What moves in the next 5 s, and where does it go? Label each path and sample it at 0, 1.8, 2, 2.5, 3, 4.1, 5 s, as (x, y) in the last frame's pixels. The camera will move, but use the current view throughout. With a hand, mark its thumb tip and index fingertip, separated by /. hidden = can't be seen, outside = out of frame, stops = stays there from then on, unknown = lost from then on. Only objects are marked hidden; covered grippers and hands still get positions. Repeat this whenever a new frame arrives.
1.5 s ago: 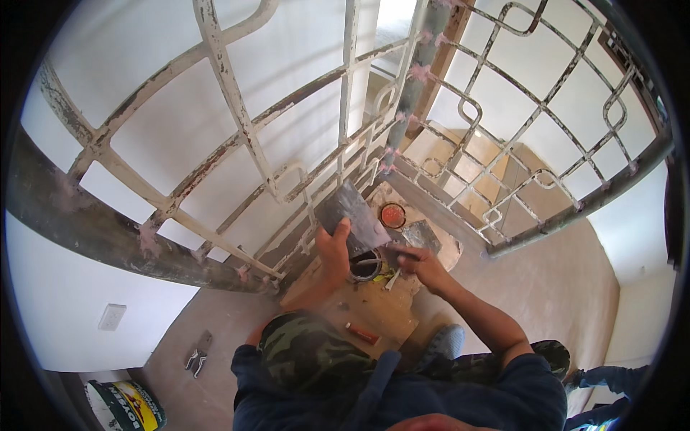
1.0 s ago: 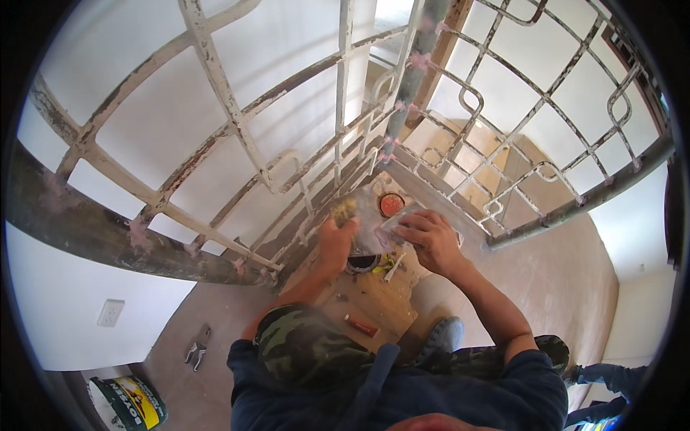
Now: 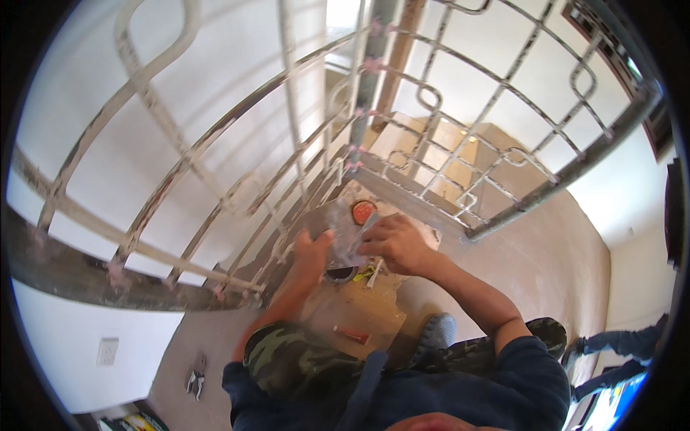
metal scraper blade with pink putty: (343, 237) (404, 179) (417, 179) (390, 176) (426, 214) (413, 228) (418, 227)
dark metal scraper blade: (365, 234) (462, 197) (481, 192) (471, 207) (475, 201) (427, 213) (433, 212)
left hand: (329, 234)/(325, 224) (398, 171)/(399, 162) (413, 175)/(404, 159) (390, 175)/(380, 159) (418, 207)/(421, 194) (404, 216)/(409, 216) (412, 218)/(412, 219)
right hand: (379, 257)/(364, 253) (463, 221)/(468, 201) (483, 219)/(480, 200) (470, 235)/(464, 221) (495, 204)/(478, 189) (479, 243)/(489, 216) (485, 224)/(503, 204)

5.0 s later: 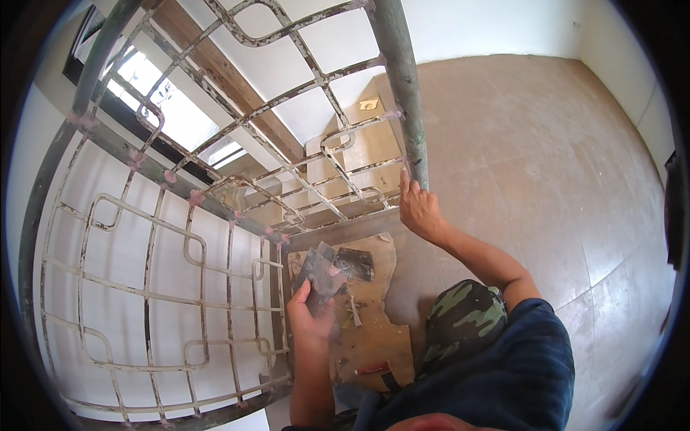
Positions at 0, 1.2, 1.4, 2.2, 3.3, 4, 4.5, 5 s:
metal scraper blade with pink putty: (320, 280) (324, 281) (325, 283) (332, 281) (332, 280) (337, 279) (325, 282) (319, 287)
dark metal scraper blade: (323, 256) (328, 256) (327, 256) (334, 256) (335, 255) (341, 245) (315, 249) (316, 264)
left hand: (305, 281)/(310, 278) (309, 279)/(315, 276) (309, 279)/(315, 276) (315, 280)/(321, 276) (317, 280)/(322, 275) (323, 279)/(330, 270) (312, 281)/(317, 271) (304, 287)/(309, 282)
right hand: (408, 197)/(405, 166) (408, 201)/(402, 171) (414, 187)/(407, 159) (401, 187)/(400, 154) (418, 194)/(408, 165) (374, 274)/(340, 264) (373, 269)/(337, 273) (381, 266)/(362, 269)

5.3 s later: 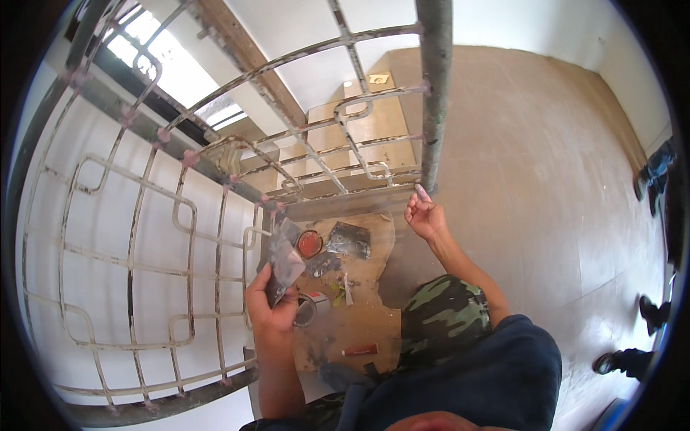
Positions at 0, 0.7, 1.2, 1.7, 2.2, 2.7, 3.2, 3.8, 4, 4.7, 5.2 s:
metal scraper blade with pink putty: (284, 269) (303, 263) (317, 264) (326, 252) (360, 250) (315, 249) (284, 250) (236, 268) (242, 268) (304, 252) (301, 258)
dark metal scraper blade: (288, 236) (308, 230) (323, 233) (332, 220) (342, 205) (315, 237) (295, 254) (290, 244) (303, 270) (307, 216) (299, 224)
left hand: (266, 267)/(271, 261) (288, 258)/(293, 254) (303, 260)/(307, 256) (312, 252)/(315, 246) (350, 250)/(350, 240) (307, 248)/(304, 238) (264, 258)/(267, 250) (232, 278)/(234, 264) (231, 278)/(228, 264) (280, 256)/(290, 234) (272, 259)/(279, 241)
right hand: (417, 204)/(419, 187) (411, 198)/(410, 182) (400, 204)/(399, 182) (398, 223)/(388, 196) (372, 206)/(359, 191) (378, 245)/(323, 242) (335, 268)/(299, 263) (304, 253)/(294, 202) (306, 250)/(292, 212) (310, 216)/(302, 193) (407, 175)/(424, 140)

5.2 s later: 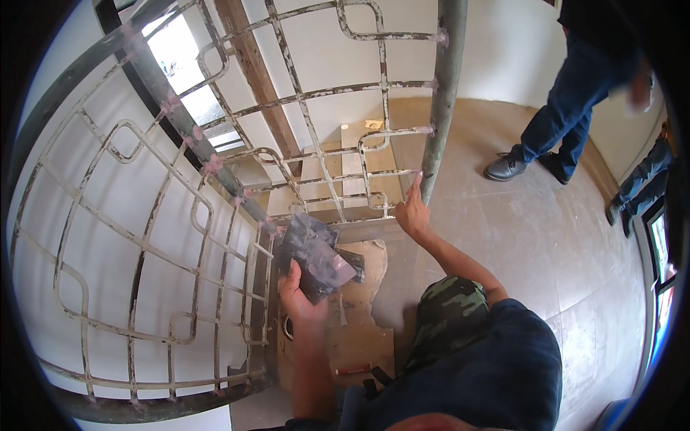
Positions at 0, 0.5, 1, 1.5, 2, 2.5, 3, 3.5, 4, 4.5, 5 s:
metal scraper blade with pink putty: (318, 264) (320, 256) (324, 253) (293, 248) (288, 253) (332, 248) (278, 257) (269, 262) (270, 259) (311, 256) (310, 266)
dark metal scraper blade: (319, 233) (328, 230) (330, 226) (289, 214) (281, 215) (302, 210) (324, 259) (293, 244) (323, 199) (305, 217) (318, 244)
left hand: (291, 262)/(297, 248) (301, 254)/(308, 245) (303, 250)/(312, 241) (281, 250)/(287, 238) (265, 257)/(274, 239) (308, 253)/(317, 239) (265, 256)/(264, 246) (251, 265)/(258, 255) (252, 267)/(258, 250) (291, 256)/(298, 242) (294, 269)/(303, 261)
right hand: (403, 206)/(420, 176) (397, 203)/(399, 188) (383, 227)/(378, 188) (360, 246)/(311, 223) (323, 272)/(285, 231) (316, 196)/(310, 199) (333, 250)/(317, 257) (320, 251)/(290, 253) (333, 186)/(317, 189) (347, 233)/(309, 236) (376, 243)/(351, 243)

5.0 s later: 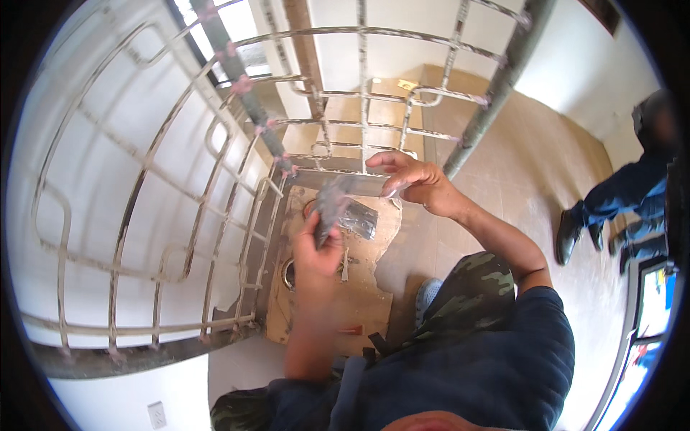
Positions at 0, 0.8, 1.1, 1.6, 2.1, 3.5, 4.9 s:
metal scraper blade with pink putty: (329, 212) (278, 212) (284, 214) (289, 215) (299, 222) (357, 204) (315, 167)
dark metal scraper blade: (342, 190) (295, 185) (300, 188) (306, 189) (315, 195) (375, 174) (329, 136)
left hand: (311, 212)/(322, 205) (265, 209)/(275, 207) (269, 210)/(280, 209) (272, 213)/(284, 211) (283, 217)/(294, 214) (341, 203)/(350, 197) (299, 176)/(310, 165)
right hand: (409, 200)/(386, 194) (415, 196)/(423, 188) (407, 195)/(412, 185) (411, 189)/(418, 186) (408, 196)/(415, 191) (424, 204)/(382, 188) (366, 174)/(322, 151)

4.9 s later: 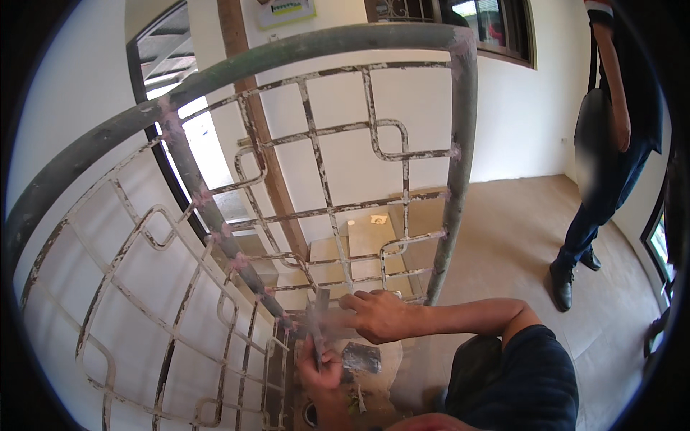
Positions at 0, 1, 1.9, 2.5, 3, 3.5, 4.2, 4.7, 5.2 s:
metal scraper blade with pink putty: (316, 329) (370, 329) (311, 339) (296, 340) (354, 392) (76, 385) hidden (254, 37) (254, 71)
dark metal scraper blade: (322, 302) (357, 290) (342, 336) (354, 341) (407, 344) (165, 250) hidden (262, 44) (251, 74)
left hand: (304, 338)/(312, 328) (350, 332)/(359, 320) (290, 344)/(295, 338) (290, 350)/(283, 331) (326, 391)/(341, 383) unknown
right hand: (359, 328)/(320, 320) (374, 287)/(360, 293) (373, 334)/(336, 337) (366, 343)/(349, 337) (406, 339)/(400, 335) (416, 132)/(419, 114) (448, 60)/(439, 83) (439, 55)/(423, 91) (457, 69)/(451, 111)

